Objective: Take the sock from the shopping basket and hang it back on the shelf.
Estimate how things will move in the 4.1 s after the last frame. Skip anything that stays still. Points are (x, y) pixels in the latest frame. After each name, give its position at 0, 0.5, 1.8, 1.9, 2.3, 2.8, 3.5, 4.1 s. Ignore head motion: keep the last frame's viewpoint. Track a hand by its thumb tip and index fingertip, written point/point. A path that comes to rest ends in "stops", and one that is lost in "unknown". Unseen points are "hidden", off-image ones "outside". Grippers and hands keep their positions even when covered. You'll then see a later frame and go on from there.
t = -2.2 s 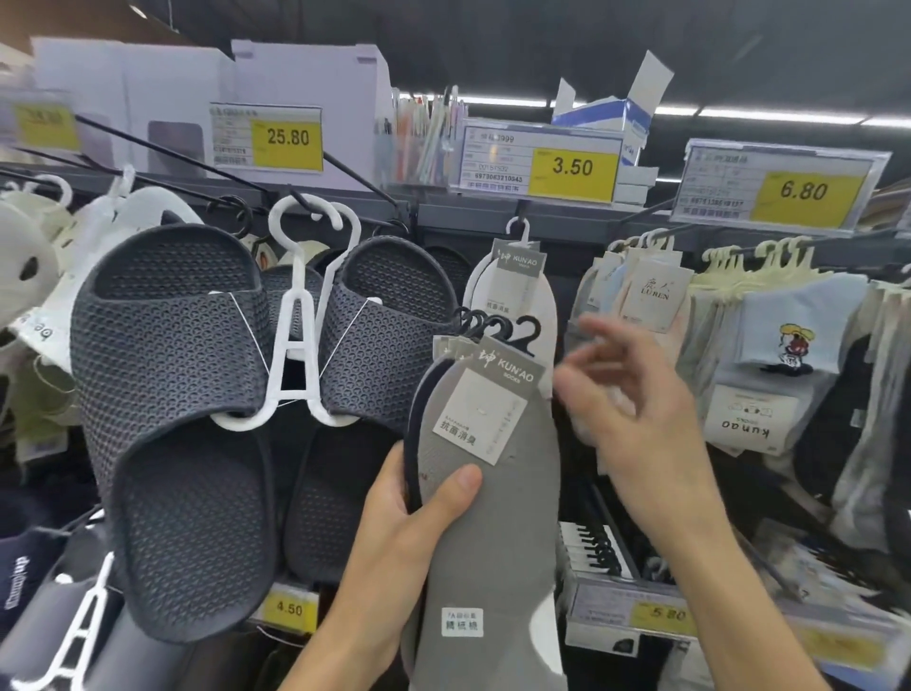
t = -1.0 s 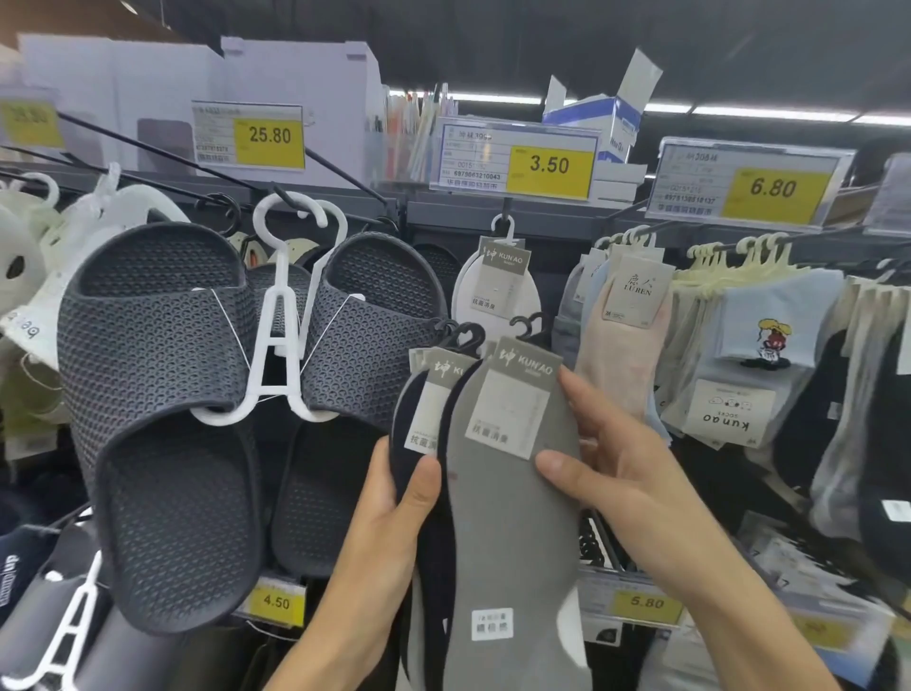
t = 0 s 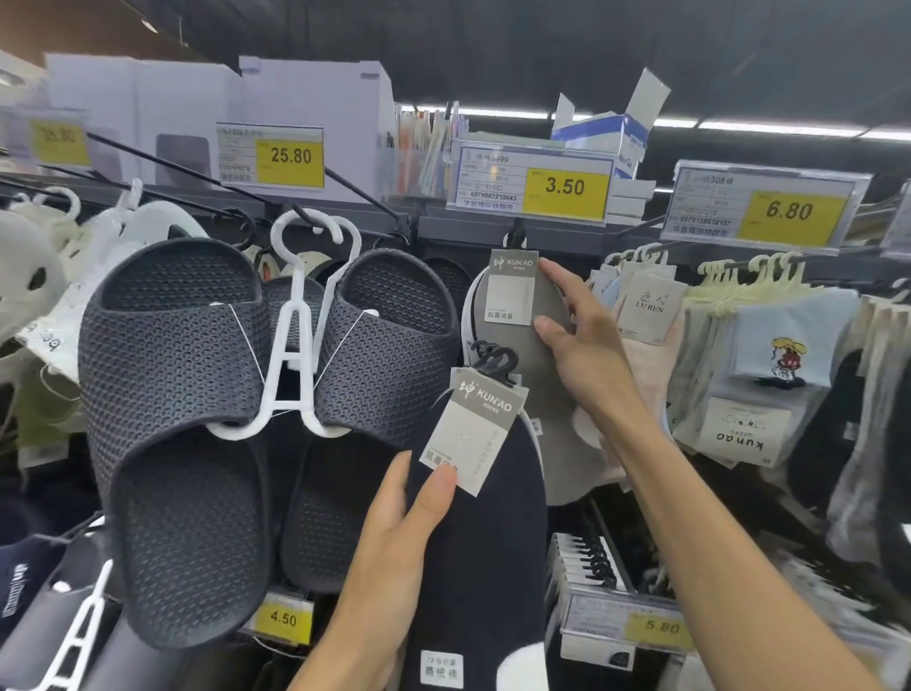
gray no-show socks: (541, 370) (507, 317) (507, 317) (507, 317) (507, 317) (507, 317) hidden hidden
navy no-show socks: (481, 541) (485, 532) (519, 529) (527, 527) (610, 423) (543, 366) (523, 363) (502, 331)
gray no-show socks: hidden hidden (435, 534) (440, 535) (468, 535) (465, 537) (463, 536) (468, 542)
left hand: (454, 473)/(465, 438) (459, 468)/(468, 442) (448, 453)/(462, 408) (447, 454)/(459, 413) (425, 465)/(444, 440) (425, 463)/(444, 443) (425, 464)/(445, 446) (436, 461)/(457, 447)
right hand: (541, 318)/(538, 254) (576, 402)/(557, 389) (553, 478)/(549, 448) (560, 470)/(552, 442) (632, 348)/(644, 318) (567, 308)/(575, 276) (531, 315)/(532, 262) (493, 456)/(508, 420)

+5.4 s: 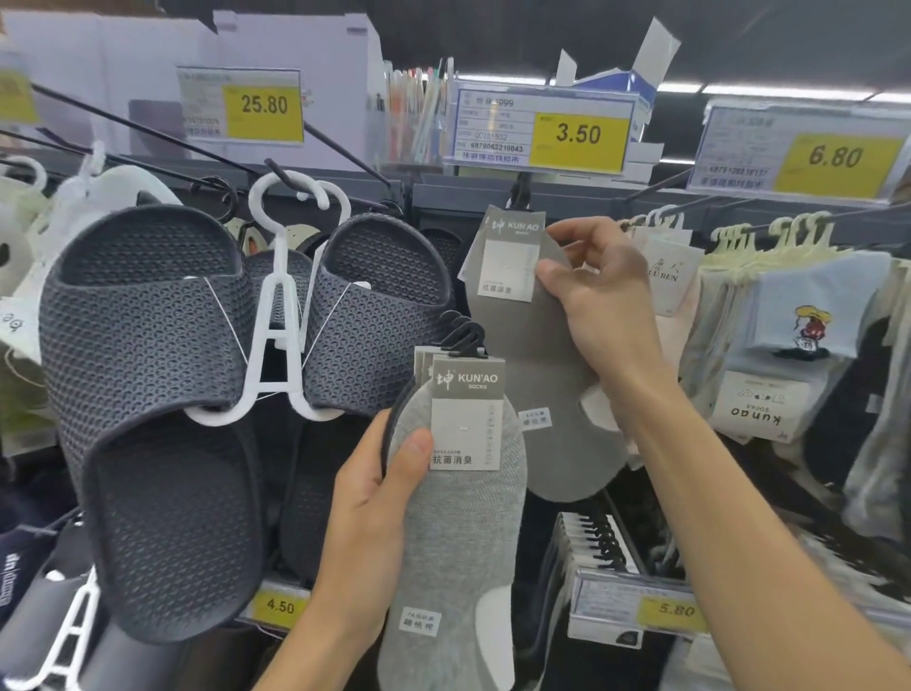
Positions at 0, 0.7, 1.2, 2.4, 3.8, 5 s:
gray no-show socks: (548, 356) (514, 299) (514, 299) (514, 299) (514, 299) hidden
light and dark heather gray no-show socks: (455, 527) (468, 527) (484, 517) (571, 391) (535, 362) (563, 284)
charcoal no-show socks with white heel: (391, 435) (408, 427) (410, 533) (399, 495) (427, 513) (549, 383)
left hand: (429, 432)/(448, 395) (443, 430)/(466, 398) (437, 418)/(460, 385) (340, 411)/(367, 373) (380, 414)/(409, 374) (470, 382)/(448, 329)
right hand: (543, 257)/(548, 231) (486, 444)/(507, 401) (507, 429)/(511, 400) (598, 264)/(584, 232) (546, 279)/(562, 223) (576, 262)/(580, 227)

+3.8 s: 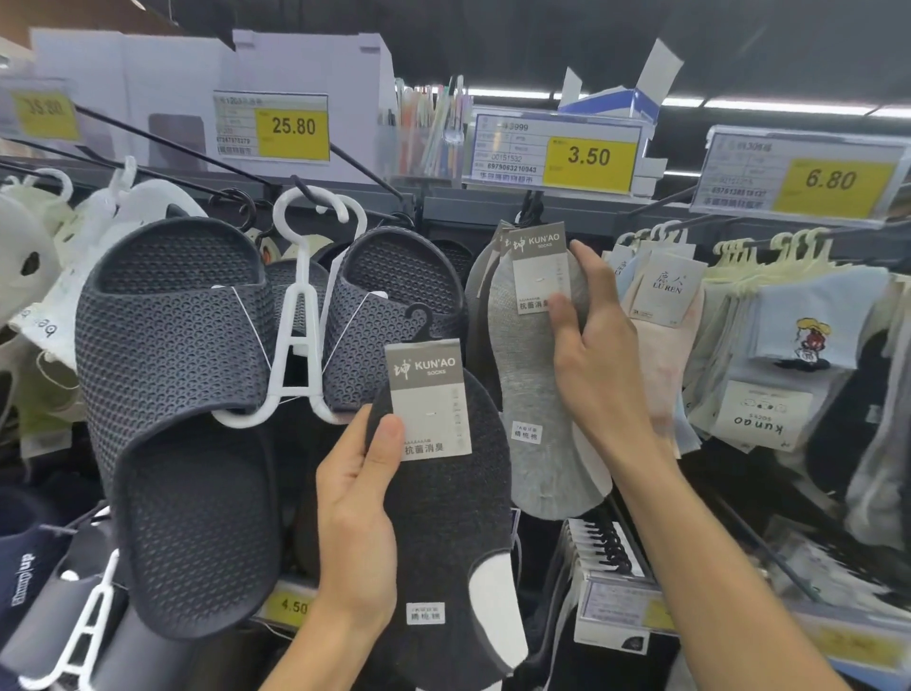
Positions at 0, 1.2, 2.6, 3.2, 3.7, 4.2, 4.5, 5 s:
light and dark heather gray no-show socks: (544, 370) (569, 349) stops
charcoal no-show socks with white heel: (444, 513) (557, 390) (523, 370) (501, 360) stops
bunch of pink and pale blue ankle socks: (662, 349) (662, 349) (662, 349) (662, 349) (629, 359) (635, 373) (660, 401) (659, 376)
left hand: (399, 418)/(426, 381) (482, 389)/(461, 338) (471, 325)/(517, 338) (589, 406)/(595, 301) (585, 263)/(591, 280) (583, 254)/(627, 288) (612, 245)/(661, 290) outside/(852, 268)
right hand: (556, 291)/(571, 238) (585, 275)/(588, 242) (568, 299)/(530, 331) (729, 312)/(703, 295) (670, 250)/(629, 279) (682, 246)/(633, 272) (733, 229)/(665, 274) (891, 297)/(830, 290)

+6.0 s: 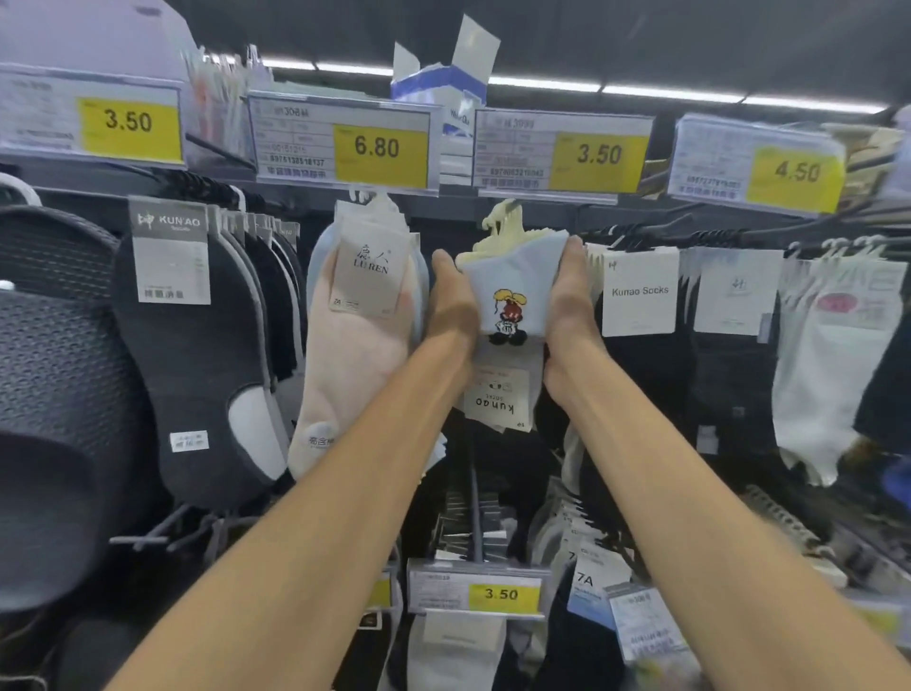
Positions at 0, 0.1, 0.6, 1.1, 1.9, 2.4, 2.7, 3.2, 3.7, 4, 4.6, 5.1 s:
bunch of white socks with pink sticker: (833, 363) (833, 363) (833, 363) (833, 363) (833, 363) (833, 363) (833, 363) (807, 364) (810, 366) (825, 371) (870, 388) (855, 373)
left hand: (439, 246)/(494, 276) (438, 248)/(496, 279) (642, 329)/(638, 258) (592, 307)/(577, 290) (669, 275)/(693, 292) (758, 288)/(703, 294) outside/(865, 248) (788, 297)/(730, 308) (784, 287)/(824, 313) (831, 283)/(856, 307) (888, 285)/(864, 297) outside
right hand: (573, 231)/(518, 261) (583, 239)/(520, 264) (696, 289)/(666, 283) (668, 276)/(625, 288) (772, 270)/(696, 286) (840, 266)/(744, 280) outside/(886, 289) (855, 296)/(829, 309) (870, 284)/(796, 295) (865, 280)/(807, 285) outside/(910, 295) outside

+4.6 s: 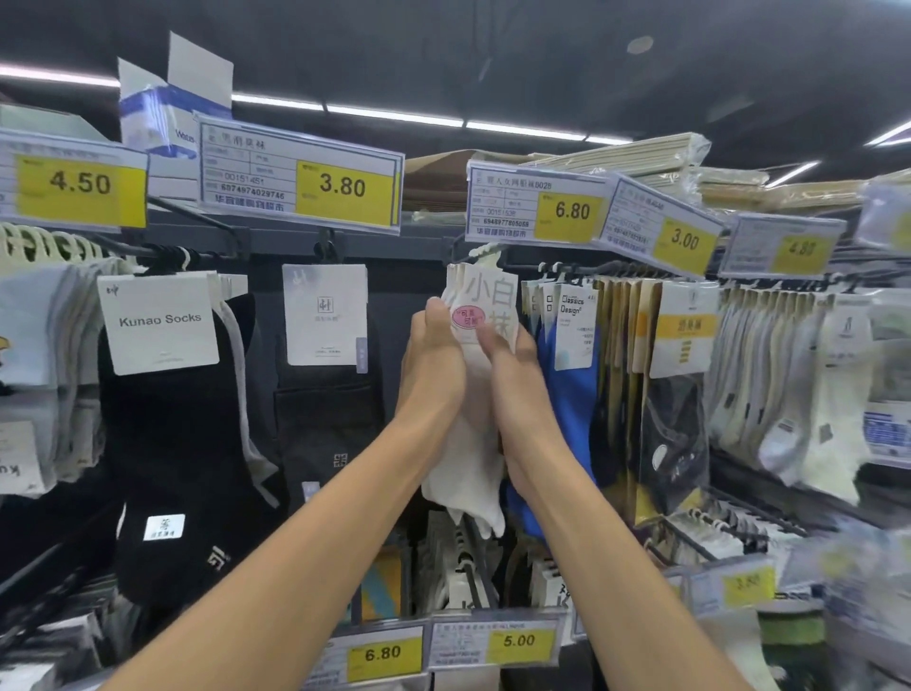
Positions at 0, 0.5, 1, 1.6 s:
bunch of white socks with pink sticker: (473, 396) (459, 382) stops
left hand: (432, 298)/(460, 309) (570, 350)/(534, 288) (542, 360)/(526, 336) (717, 419)/(671, 326)
right hand: (482, 322)/(495, 305) (580, 352)/(593, 321) (558, 363)/(572, 331) (736, 385)/(733, 342)

